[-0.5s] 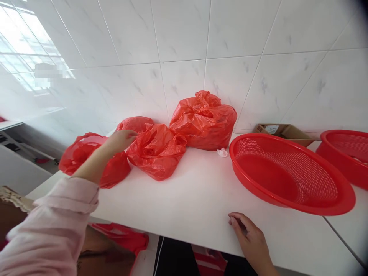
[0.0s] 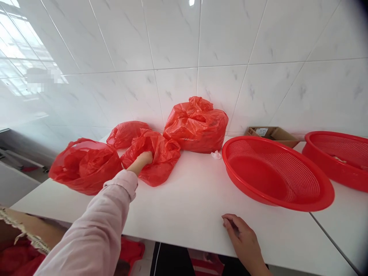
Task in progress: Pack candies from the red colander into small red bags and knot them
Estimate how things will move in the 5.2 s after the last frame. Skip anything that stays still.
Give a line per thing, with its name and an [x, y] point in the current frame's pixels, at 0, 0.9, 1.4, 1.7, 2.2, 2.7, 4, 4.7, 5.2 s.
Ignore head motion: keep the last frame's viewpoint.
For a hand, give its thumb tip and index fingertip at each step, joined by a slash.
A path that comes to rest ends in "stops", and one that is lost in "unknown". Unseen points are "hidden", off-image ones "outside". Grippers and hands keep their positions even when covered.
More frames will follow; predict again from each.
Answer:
small red plastic bag: hidden [134, 125] [211, 206] [212, 211] [223, 225] [216, 226] [210, 218] stops
red plastic colander: [276, 173] [276, 173] [276, 173] [276, 173] [276, 173] [276, 173] [324, 178] outside outside
red plastic colander: [338, 158] [338, 158] [338, 158] [338, 158] [338, 158] [338, 158] hidden hidden [291, 203]
left hand: [155, 156]/[152, 153] [122, 112]/[126, 119] [205, 191]/[203, 204] [173, 186]/[172, 195] [211, 235]/[206, 200] [188, 189]/[186, 193] [290, 184]/[275, 159] unknown
right hand: [226, 222]/[222, 221] [225, 222]/[222, 220] [223, 207]/[220, 198] [253, 205]/[249, 206] [250, 212]/[247, 215] [262, 213]/[258, 212] unknown

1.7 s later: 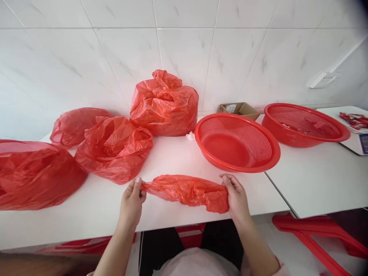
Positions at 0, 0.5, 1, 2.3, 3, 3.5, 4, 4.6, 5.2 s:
small red plastic bag: [187, 191] [198, 200] [191, 203] [185, 198] [185, 198] [185, 198] [192, 192] [191, 184] [195, 201]
red plastic colander: [236, 143] [236, 143] [236, 143] [276, 143] [316, 129] stops
red plastic colander: [304, 125] [304, 125] [304, 125] hidden hidden [249, 171] [268, 156] stops
red and black wrapped candy: hidden hidden hidden hidden hidden [224, 153] [253, 143] stops
left hand: [143, 177]/[144, 187] [185, 214]/[178, 183] [160, 176]/[159, 180] [251, 153]/[240, 133] unknown
right hand: [222, 177]/[219, 178] [220, 184]/[218, 187] [229, 182]/[226, 182] unknown

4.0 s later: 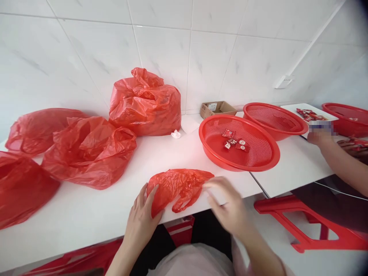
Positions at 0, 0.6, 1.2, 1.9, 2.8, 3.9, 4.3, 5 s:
small red plastic bag: [178, 188] [176, 180] [181, 195] [179, 197] [179, 194] [173, 190] [175, 188] [179, 190]
red candy with rectangular white label: [228, 146] [228, 146] [228, 146] [228, 146] [228, 146] [212, 152] [203, 155] [191, 182]
left hand: [158, 207]/[156, 186] [136, 195]/[144, 186] [151, 197]/[153, 190] [157, 216]/[171, 187] [159, 213]/[177, 185] [144, 202]/[124, 179] [150, 193]/[133, 175] [154, 192]/[145, 175]
right hand: [208, 192]/[202, 187] [217, 180]/[206, 176] [192, 195]/[181, 185] [199, 212]/[184, 183] [190, 205]/[184, 180] [220, 154]/[219, 150] [209, 153]/[201, 144] unknown

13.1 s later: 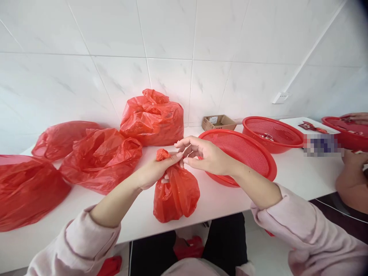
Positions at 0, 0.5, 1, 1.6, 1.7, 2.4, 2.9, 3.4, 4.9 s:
small red plastic bag: [176, 192] [181, 184] [174, 198] [179, 183] [181, 188] [183, 192] [181, 189] [185, 207] [181, 189]
left hand: [185, 153]/[181, 168] [175, 180]/[182, 179] [166, 167]/[177, 161] [154, 162]/[169, 167] [167, 160]/[181, 164] [195, 195]/[177, 163] [175, 198]/[179, 182] [193, 206]/[191, 187] [177, 179]/[180, 178]
right hand: [185, 161]/[177, 151] [189, 159]/[179, 150] [181, 166]/[180, 175] [193, 150]/[192, 158] [182, 153]/[183, 161] [182, 156]/[186, 162] [187, 151]/[193, 159] [172, 156]/[179, 164] [187, 150]/[188, 157]

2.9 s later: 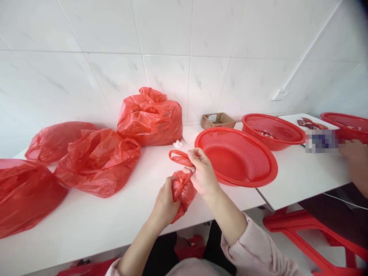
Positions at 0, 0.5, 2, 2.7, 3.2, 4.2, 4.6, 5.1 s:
small red plastic bag: [182, 190] [186, 209] [181, 190] [165, 205] [168, 206] [175, 197] [169, 191] [170, 184]
left hand: [176, 199]/[179, 183] [195, 206]/[191, 187] [177, 180]/[181, 178] [180, 183]/[164, 195] [169, 171]/[173, 175] [168, 171]/[175, 172] [171, 175]/[173, 173] [171, 183]/[172, 181]
right hand: [187, 151]/[193, 158] [171, 156]/[179, 164] [187, 149]/[188, 157] [160, 161]/[158, 160] [174, 165]/[171, 163] [174, 179]/[171, 171] [179, 176]/[181, 182] [182, 178]/[176, 173]

